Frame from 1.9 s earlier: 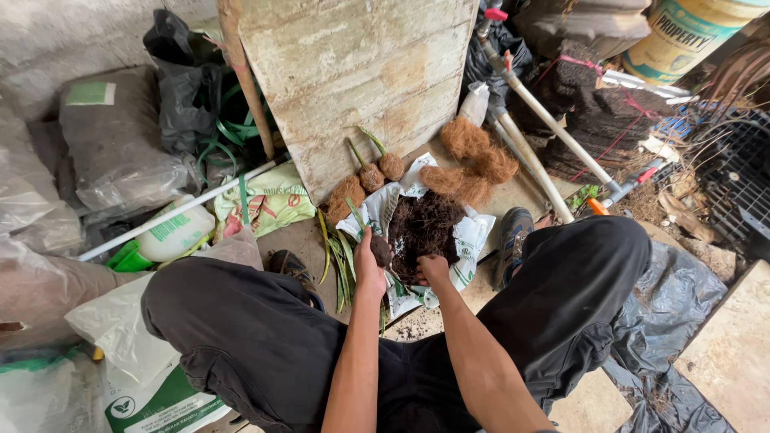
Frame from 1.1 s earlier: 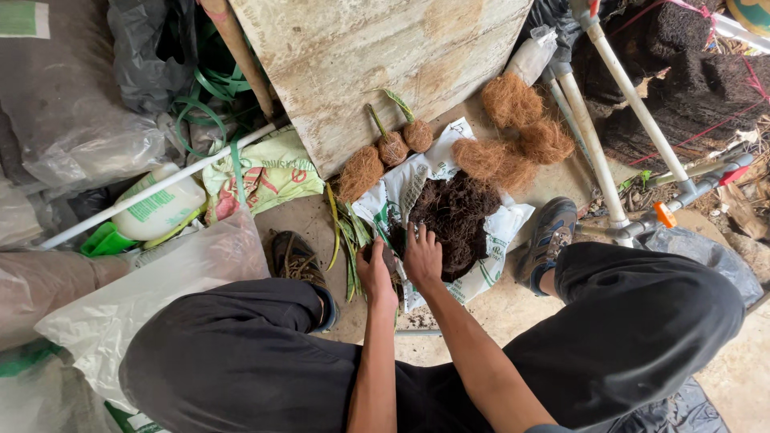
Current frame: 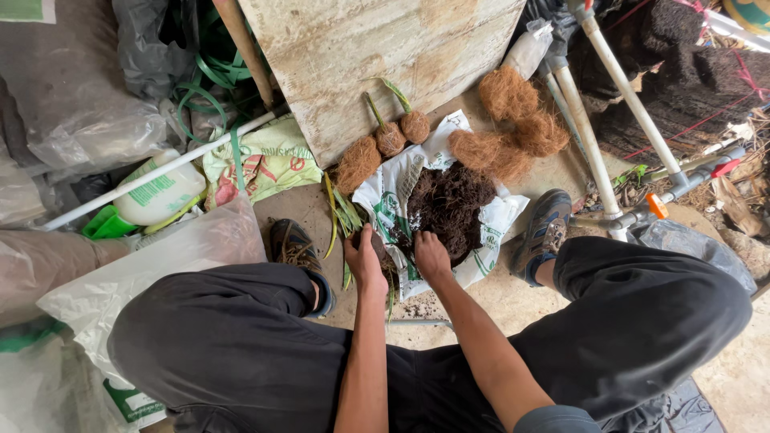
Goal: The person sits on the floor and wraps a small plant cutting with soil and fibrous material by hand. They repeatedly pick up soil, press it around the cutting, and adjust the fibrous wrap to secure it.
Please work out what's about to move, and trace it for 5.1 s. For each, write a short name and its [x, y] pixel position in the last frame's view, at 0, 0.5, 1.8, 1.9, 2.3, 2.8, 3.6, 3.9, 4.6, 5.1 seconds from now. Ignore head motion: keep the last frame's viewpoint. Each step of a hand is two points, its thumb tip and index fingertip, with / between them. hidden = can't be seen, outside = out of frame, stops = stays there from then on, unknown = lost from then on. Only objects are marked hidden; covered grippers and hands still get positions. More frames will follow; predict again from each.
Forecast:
green plant cutting with dark soil ball: [371, 244] [369, 241] [404, 240] [406, 239] [415, 236] [436, 238] [453, 240] [468, 247] [456, 243] [469, 251]
left hand: [367, 227]/[366, 231] [367, 227]/[365, 229] [419, 236]/[412, 231] [423, 238]/[415, 228] [424, 230]/[419, 224] [438, 231]/[437, 221] [465, 247]/[454, 229] [487, 261]/[484, 247] [472, 246]/[452, 220] [489, 262]/[479, 228]
right hand: [421, 248]/[419, 238] [412, 255]/[409, 250] [455, 206]/[453, 195] [456, 211]/[452, 200] [459, 228]/[454, 212] [477, 222]/[473, 214] [498, 221]/[481, 209] [496, 219]/[481, 215] [479, 218]/[467, 226] [487, 217]/[471, 227]

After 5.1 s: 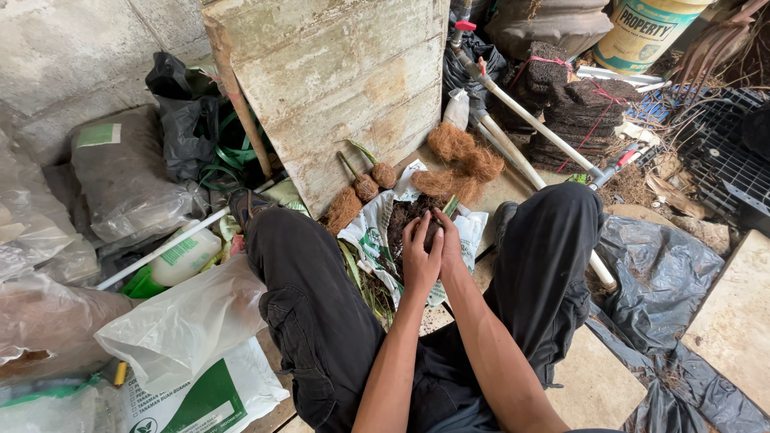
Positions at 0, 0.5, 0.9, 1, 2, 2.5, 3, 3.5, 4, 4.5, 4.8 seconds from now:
green plant cutting with dark soil ball: [430, 233] [427, 232] [421, 231] [424, 232] [424, 234] [424, 232] [409, 236] [417, 239] [407, 226] [415, 235] [414, 231]
left hand: [441, 231]/[429, 211] [439, 232]/[423, 212] [428, 227]/[400, 212] [436, 230]/[406, 213] [429, 226]/[416, 216] [411, 224]/[408, 218] [377, 232]/[391, 226] [382, 232]/[407, 226] [384, 223]/[385, 219] [411, 218]/[410, 213] [405, 218]/[406, 216]
right hand: [437, 208]/[429, 219] [430, 207]/[428, 216] [424, 211]/[415, 214] [422, 210]/[417, 217] [421, 211]/[419, 215] [422, 211]/[417, 216] [427, 210]/[407, 212] [415, 216]/[413, 224] [417, 212]/[402, 207] [419, 214]/[408, 216] [420, 213]/[406, 218]

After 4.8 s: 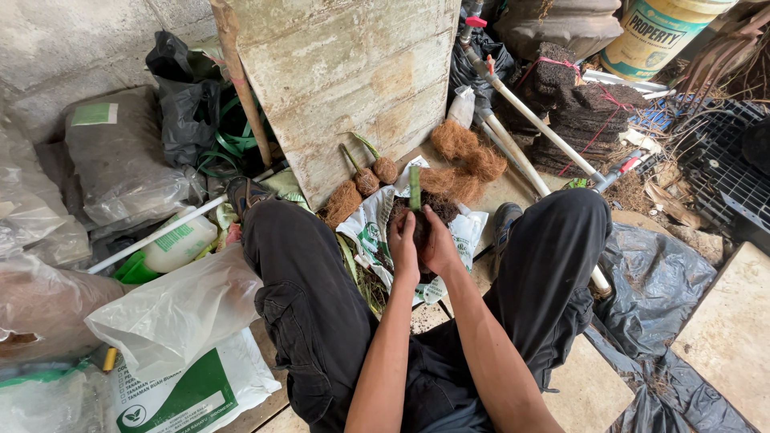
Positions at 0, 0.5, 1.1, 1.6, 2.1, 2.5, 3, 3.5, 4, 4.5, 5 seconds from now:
green plant cutting with dark soil ball: [417, 227] [416, 229] [416, 224] [412, 227] [413, 225] [411, 228] [411, 231] [414, 232] [423, 234] [424, 230] [435, 238]
left hand: [410, 214]/[409, 212] [410, 216]/[408, 212] [422, 218]/[409, 211] [394, 218]/[406, 210] [427, 223]/[409, 216] [402, 218]/[408, 216] [401, 220]/[406, 214] [396, 217]/[407, 214] [395, 222]/[410, 220] [402, 221]/[404, 218] [456, 245]/[425, 219]
right hand: [425, 210]/[410, 213] [430, 209]/[413, 214] [428, 207]/[413, 211] [417, 216]/[406, 211] [428, 218]/[416, 211] [426, 218]/[411, 210] [427, 215]/[410, 213] [428, 215]/[414, 213] [440, 206]/[419, 217] [437, 209]/[422, 215] [432, 213]/[428, 224]

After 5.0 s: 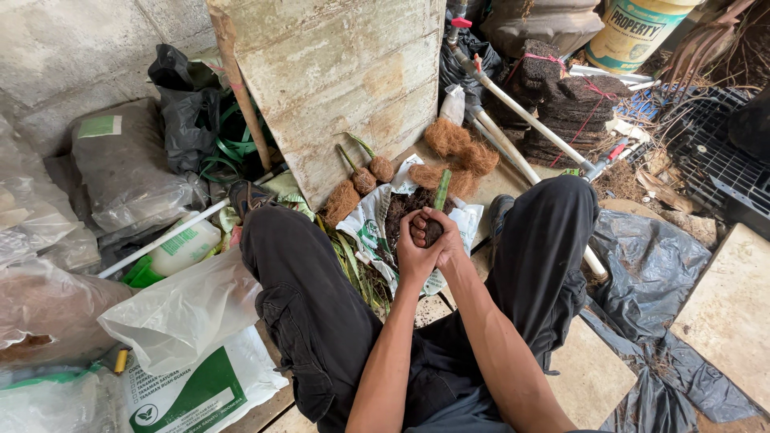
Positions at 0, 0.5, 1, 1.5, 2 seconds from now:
left hand: [453, 234]/[422, 212] [450, 239]/[423, 206] [442, 229]/[421, 211] [453, 244]/[424, 206] [432, 234]/[420, 206]
right hand: [428, 205]/[425, 216] [446, 198]/[425, 203] [435, 201]/[424, 206] [438, 206]/[428, 212] [424, 210]/[416, 205]

